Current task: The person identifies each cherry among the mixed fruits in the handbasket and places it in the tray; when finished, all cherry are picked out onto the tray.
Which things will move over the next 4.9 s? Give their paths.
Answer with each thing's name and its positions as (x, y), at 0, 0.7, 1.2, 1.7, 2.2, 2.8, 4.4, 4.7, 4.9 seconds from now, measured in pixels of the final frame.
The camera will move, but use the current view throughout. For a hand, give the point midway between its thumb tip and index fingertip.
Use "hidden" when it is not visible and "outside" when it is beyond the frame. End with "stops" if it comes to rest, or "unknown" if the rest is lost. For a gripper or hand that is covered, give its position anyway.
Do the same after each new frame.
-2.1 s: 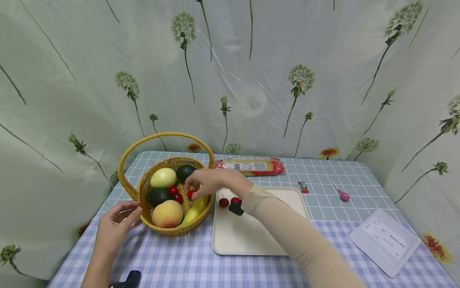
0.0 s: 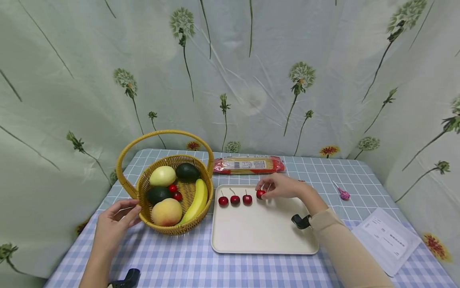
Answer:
right hand: (258, 196) (259, 202) (260, 201) (260, 200) (260, 199) (245, 181) (169, 194) (171, 198) (172, 199)

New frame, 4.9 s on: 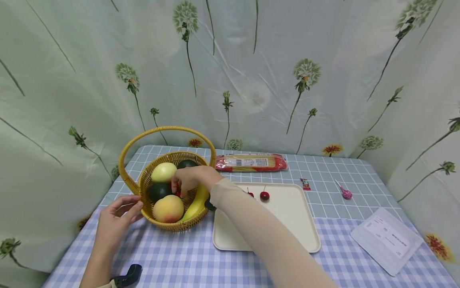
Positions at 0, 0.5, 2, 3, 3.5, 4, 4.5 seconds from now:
red cherry: (178, 194) (177, 194) (186, 203) (189, 198) (191, 196) (190, 194) (197, 189)
right hand: (174, 197) (173, 199) (184, 203) (182, 205) (182, 201) (187, 197) (193, 194)

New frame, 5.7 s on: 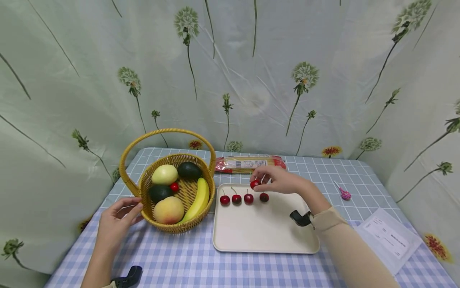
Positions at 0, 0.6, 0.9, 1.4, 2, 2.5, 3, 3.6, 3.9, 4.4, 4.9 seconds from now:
red cherry: (254, 185) (277, 192) (278, 195) (278, 197) stops
right hand: (250, 188) (273, 195) (274, 198) (275, 200) (276, 200) (277, 196) (274, 189) (255, 183) (238, 185) (210, 186) (185, 183)

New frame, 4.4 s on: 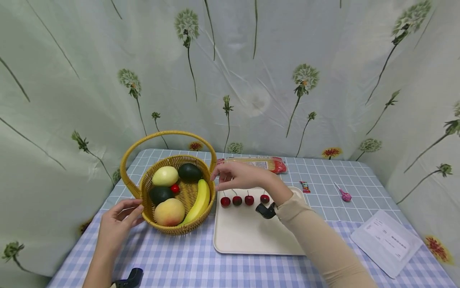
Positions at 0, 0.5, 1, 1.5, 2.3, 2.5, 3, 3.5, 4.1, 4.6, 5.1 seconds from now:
red cherry: (175, 189) (175, 189) (175, 189) (175, 189) (175, 190) (175, 191) (177, 195) (180, 192) (183, 190) (186, 193) (197, 194)
right hand: (211, 187) (186, 185) (169, 187) (172, 191) (171, 193) (172, 196) (178, 200) (179, 198) (179, 194) (180, 196) (192, 198)

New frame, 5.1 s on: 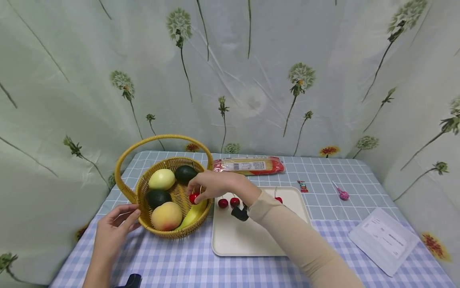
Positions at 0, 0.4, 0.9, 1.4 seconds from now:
red cherry: (194, 198) (208, 190) (235, 188) hidden
right hand: (189, 202) (204, 194) (231, 191) unknown

